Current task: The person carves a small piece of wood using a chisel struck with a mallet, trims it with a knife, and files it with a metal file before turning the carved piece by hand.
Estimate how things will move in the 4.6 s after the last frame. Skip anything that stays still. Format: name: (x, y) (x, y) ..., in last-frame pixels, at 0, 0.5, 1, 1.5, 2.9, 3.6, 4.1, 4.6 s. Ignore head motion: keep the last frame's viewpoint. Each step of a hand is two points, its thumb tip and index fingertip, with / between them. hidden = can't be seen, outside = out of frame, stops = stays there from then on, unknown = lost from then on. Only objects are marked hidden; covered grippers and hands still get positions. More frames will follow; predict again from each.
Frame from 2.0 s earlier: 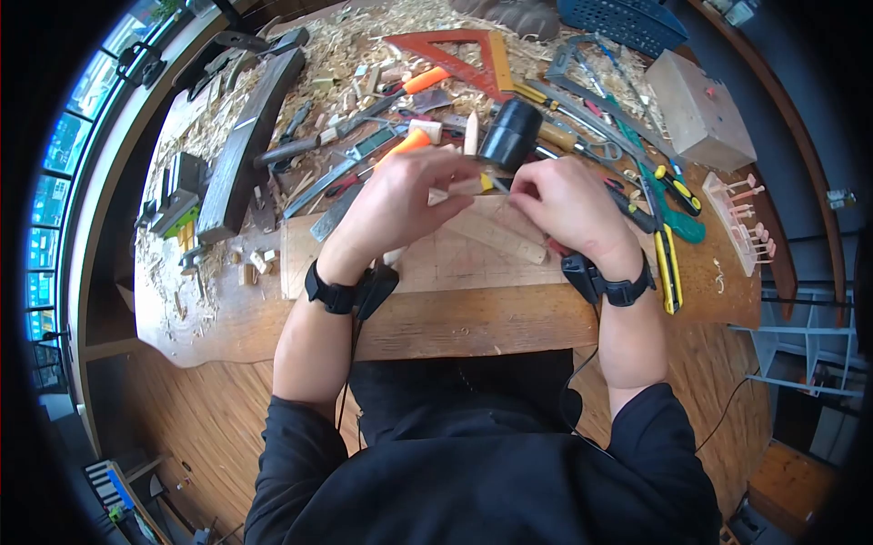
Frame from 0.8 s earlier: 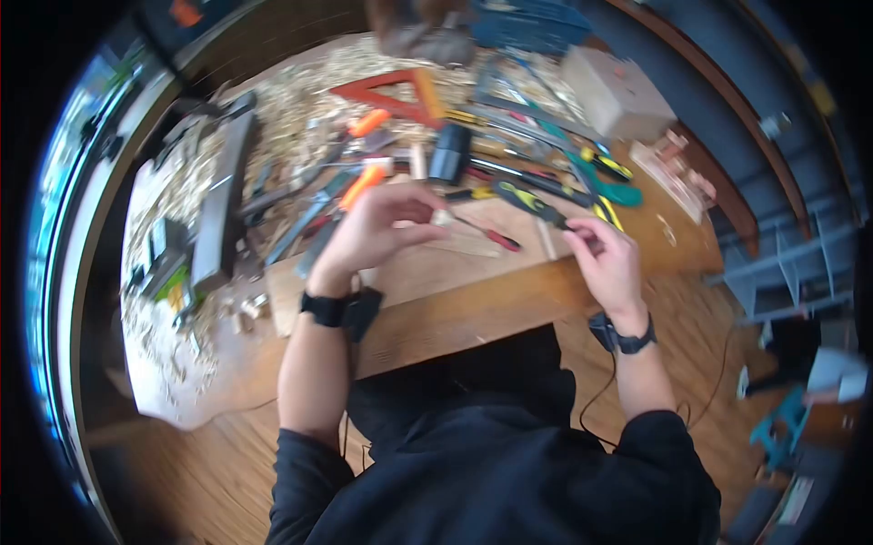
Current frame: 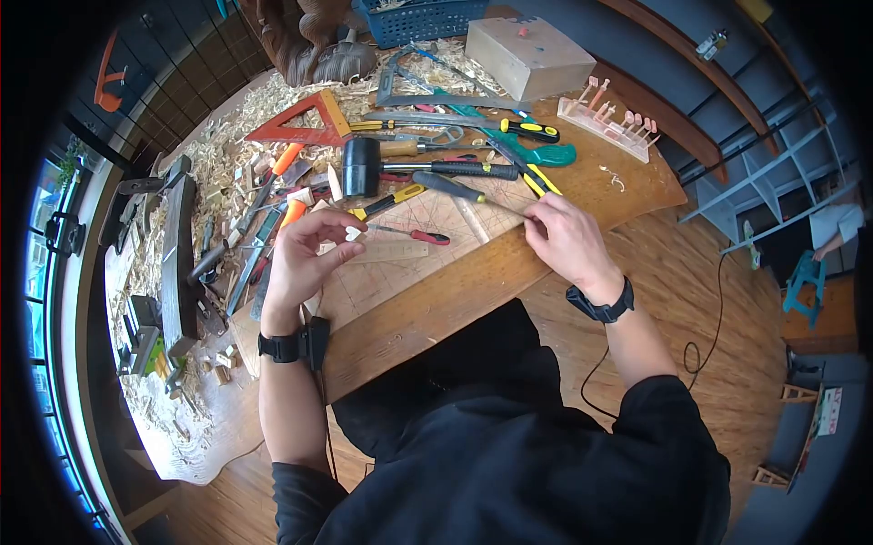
small heart-shaped wood piece: (352, 233) (354, 233) (358, 232) (355, 236) (358, 260) (360, 264) (366, 261) hidden
chisel with black and yellow handle: (475, 195) (461, 209) (510, 176) (517, 162) (418, 204) (360, 234) (381, 215) (402, 197)
left hand: (359, 250)/(356, 223) (362, 251)/(359, 225) (358, 249)/(355, 230) (362, 252)/(359, 228) (359, 275)/(358, 254) (364, 276)/(360, 255) (370, 272)/(357, 253) unknown
right hand: (531, 224)/(530, 215) (514, 252)/(506, 256) (524, 183)/(518, 179) (540, 182)/(542, 169) (442, 210)/(447, 165) (351, 220)/(349, 189) (343, 177)/(337, 181) (390, 151)/(376, 167)

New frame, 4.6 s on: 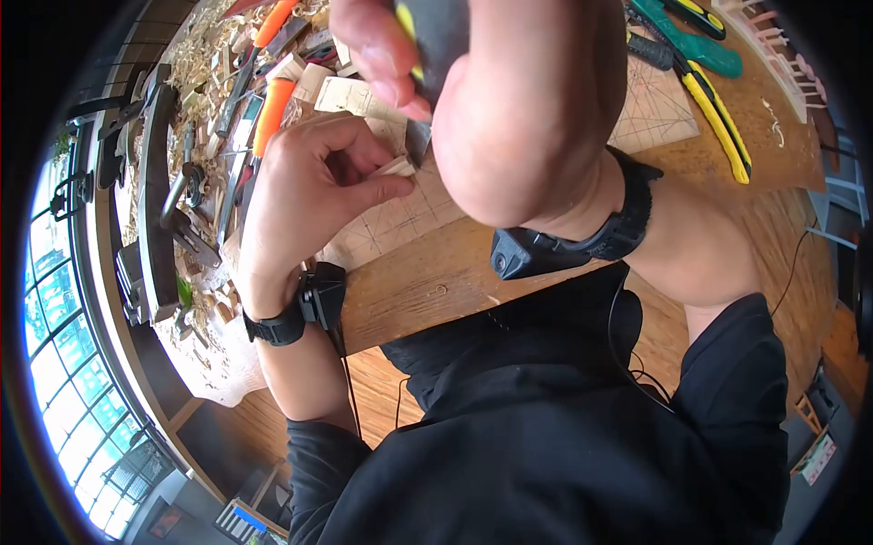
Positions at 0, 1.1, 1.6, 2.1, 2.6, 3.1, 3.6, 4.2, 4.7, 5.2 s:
small heart-shaped wood piece: hidden (399, 167) (398, 167) (381, 150) (380, 146) (387, 152) (362, 145) (360, 139) (325, 164) (327, 167)
chisel with black and yellow handle: (431, 68) (442, 51) (428, 70) (431, 67) (428, 61) (416, 65) (376, 51) (370, 51) (388, 43) (385, 44)

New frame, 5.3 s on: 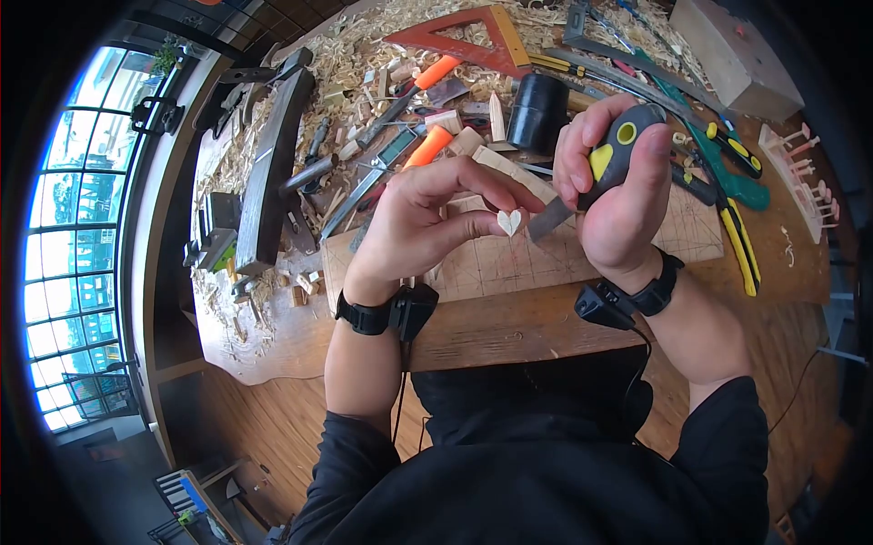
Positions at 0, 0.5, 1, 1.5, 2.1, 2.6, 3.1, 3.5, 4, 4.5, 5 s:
chisel with black and yellow handle: (593, 178) (594, 179) (604, 186) (619, 198) (625, 189) (605, 180) (615, 175) (606, 174) (616, 174) (629, 188) (614, 185)
left hand: (508, 232)/(502, 210) (514, 230)/(509, 208) (515, 244)/(522, 213) (519, 244)/(514, 222) (517, 244)/(510, 220) (516, 242)/(510, 223) (516, 241)/(511, 221) (520, 239)/(517, 225) (518, 225)/(523, 204) stops
right hand: (670, 122)/(579, 140) (670, 121)/(579, 138) (681, 123)/(586, 138) (688, 167)/(604, 179) (675, 150)/(614, 184) (649, 109)/(604, 146) (660, 115)/(611, 154) (650, 117)/(602, 152) (659, 141)/(603, 168) (675, 138)/(619, 174) (652, 102)/(610, 140)

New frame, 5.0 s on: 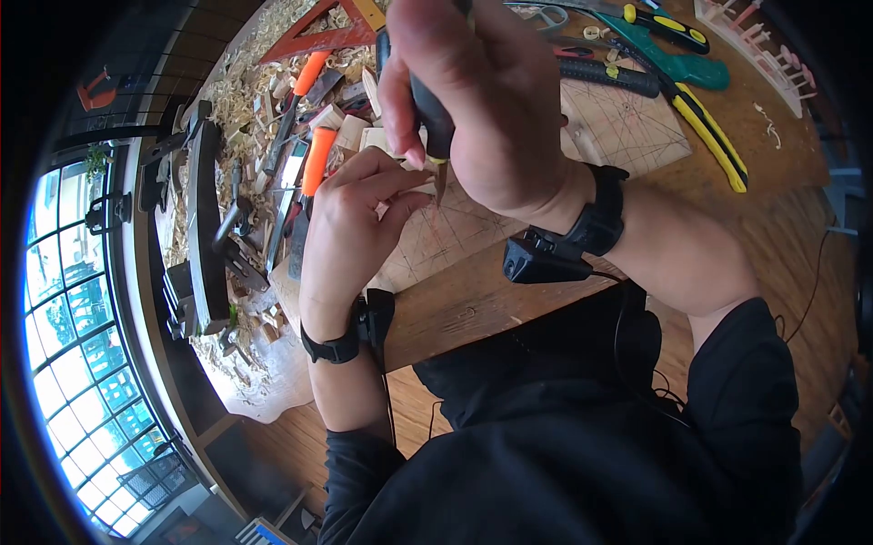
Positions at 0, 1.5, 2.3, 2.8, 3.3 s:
chisel with black and yellow handle: (434, 123) (465, 106) (464, 101) (469, 90) (445, 107)
right hand: outside/(414, 68) outside/(446, 85) outside/(451, 77) outside/(458, 71) (465, 10)/(432, 89)

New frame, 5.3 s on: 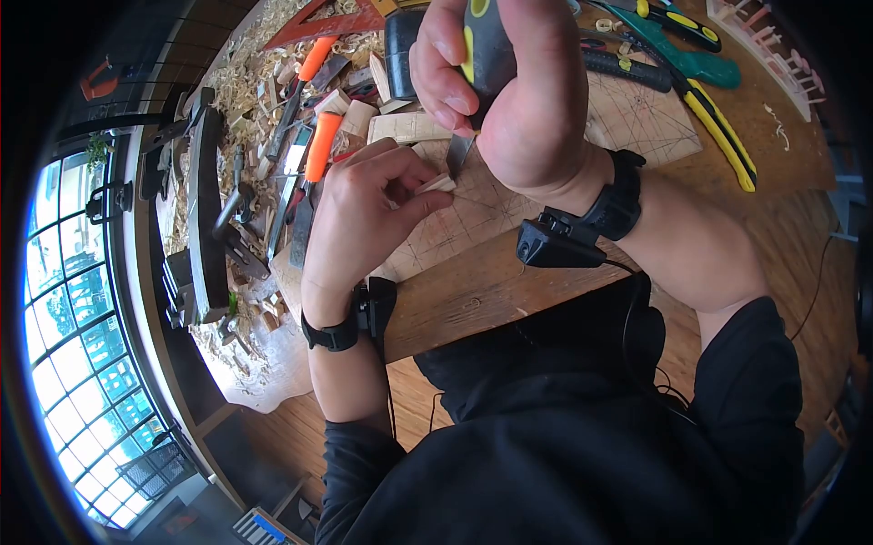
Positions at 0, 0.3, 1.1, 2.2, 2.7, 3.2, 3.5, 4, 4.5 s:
small heart-shaped wood piece: hidden (437, 184) hidden (435, 184) (435, 184) (435, 184) (431, 183) (411, 161) (418, 176)
chisel with black and yellow handle: (483, 84) (477, 86) (499, 51) (353, 57) (400, 38) (481, 45) (460, 80) (449, 79) (437, 85)
right hand: outside/(477, 58) outside/(473, 69) outside outside/(434, 7) outside outside outside outside/(407, 6) outside/(402, 14)

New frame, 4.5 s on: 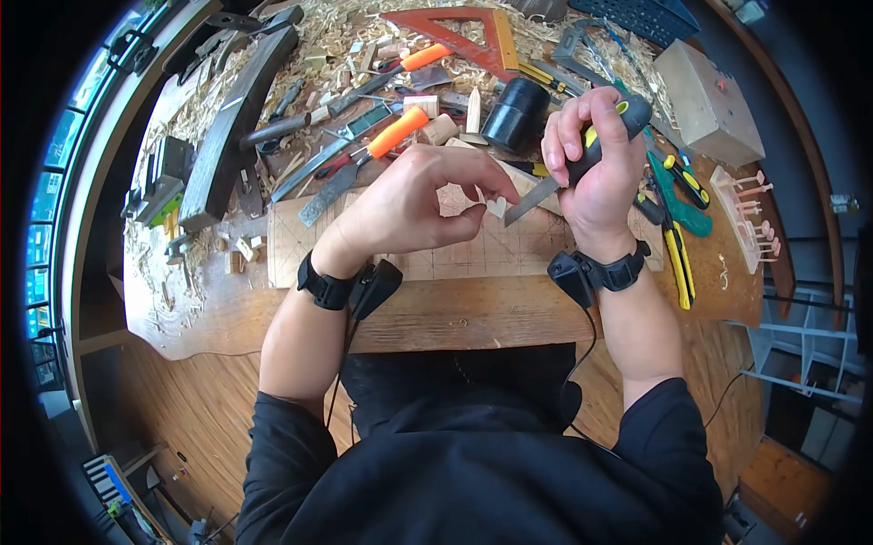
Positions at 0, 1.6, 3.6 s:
left hand: (466, 209)/(506, 197) (471, 209)/(507, 198) (501, 226)/(483, 191)

